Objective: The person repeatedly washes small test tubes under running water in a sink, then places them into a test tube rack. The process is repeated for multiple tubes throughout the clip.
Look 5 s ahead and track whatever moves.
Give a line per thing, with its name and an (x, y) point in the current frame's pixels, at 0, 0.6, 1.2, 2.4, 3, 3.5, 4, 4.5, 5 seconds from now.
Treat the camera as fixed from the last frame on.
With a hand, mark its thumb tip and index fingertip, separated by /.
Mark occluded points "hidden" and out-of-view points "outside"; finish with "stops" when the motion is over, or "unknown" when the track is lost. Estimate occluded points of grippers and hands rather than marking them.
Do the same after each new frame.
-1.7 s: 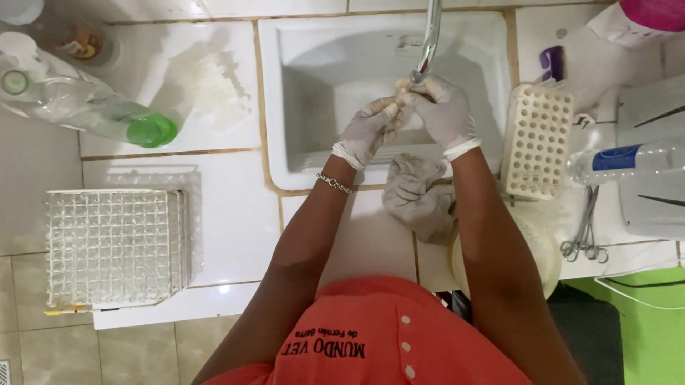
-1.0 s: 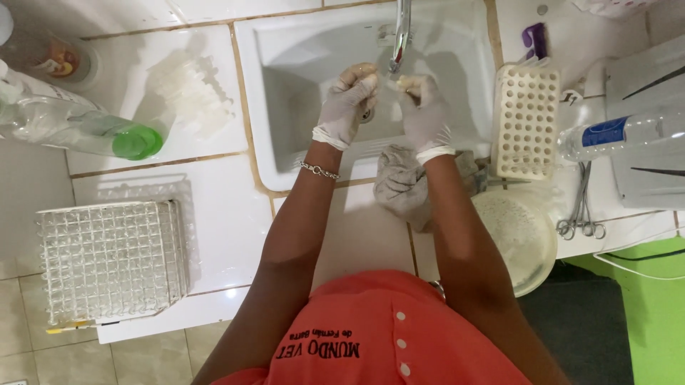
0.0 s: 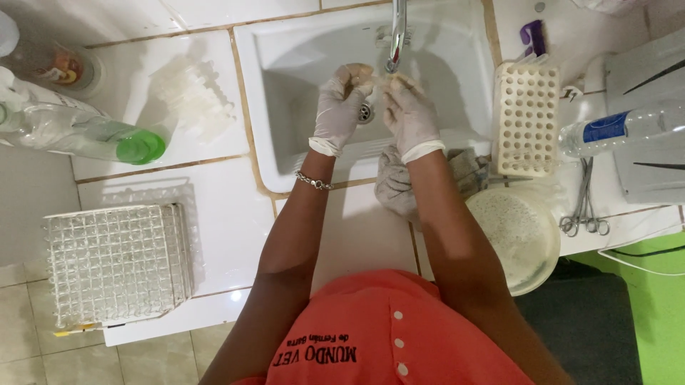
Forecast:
small clear test tube: (378, 81) (372, 91) (387, 79) (391, 88) (440, 103) (582, 65) hidden hidden hidden
left hand: (370, 86)/(372, 73) (368, 105)/(363, 101) (376, 77)/(379, 72) (371, 99)/(385, 99) (375, 121)/(367, 106) (353, 112)/(353, 105) (341, 110)/(342, 103) (290, 110)/(280, 96) (231, 136)/(224, 125)
right hand: (389, 81)/(391, 75) (382, 82)/(384, 74) (401, 98)/(397, 80) (410, 91)/(407, 80) (451, 81)/(446, 81) (600, 75)/(607, 71) (594, 69)/(597, 59) (557, 38)/(554, 9) (357, 95)/(348, 91)

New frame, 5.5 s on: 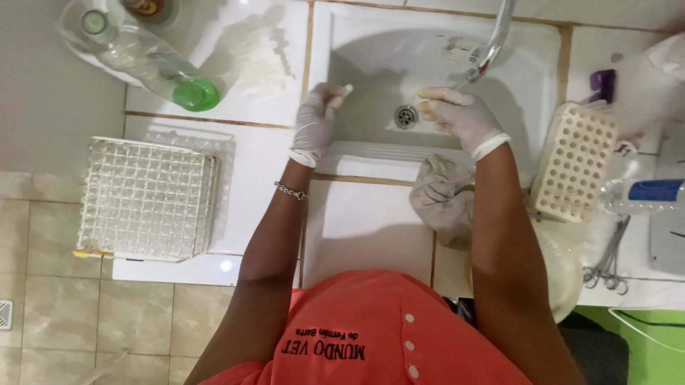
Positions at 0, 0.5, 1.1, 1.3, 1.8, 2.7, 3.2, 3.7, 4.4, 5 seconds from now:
small clear test tube: (341, 95) (450, 95) (453, 96) (454, 93) (450, 100) (458, 94) (469, 98) (495, 109) (588, 128) (608, 109)
left hand: (342, 98)/(343, 92) (439, 102)/(448, 96) (435, 104)/(446, 107) (435, 99)/(444, 100) (455, 98)/(462, 85) (439, 101)/(444, 87) (444, 116)/(445, 96) (431, 121)/(434, 110) (412, 117)/(415, 109) (396, 112)/(398, 103)
right hand: (427, 105)/(421, 93) (457, 95)/(456, 77) (469, 85)/(475, 66) (475, 91)/(476, 76) (442, 118)/(440, 122) (478, 99)/(476, 86) (493, 98)/(493, 89) (491, 109)/(495, 91) (580, 130)/(576, 134) (619, 124)/(613, 110)

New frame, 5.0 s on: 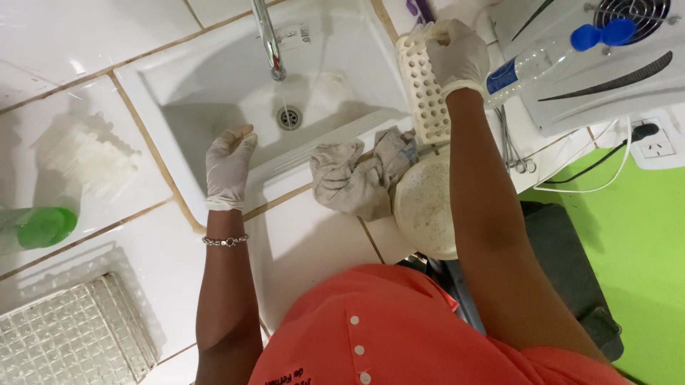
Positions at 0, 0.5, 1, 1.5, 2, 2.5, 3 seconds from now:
small clear test tube: hidden hidden hidden hidden (194, 144) (281, 104) (281, 98)
left hand: (254, 138)/(251, 129) (251, 141)/(248, 132) (244, 146)/(241, 138) (140, 200)/(123, 188) (195, 153)/(194, 141) (286, 112)/(290, 102) (278, 103)/(282, 97)
right hand: (441, 45)/(430, 35) (429, 40)/(429, 31) (410, 40)/(421, 36) (315, 89)/(317, 86) (278, 113)/(276, 107) (286, 99)/(286, 93) (285, 95)/(288, 92)

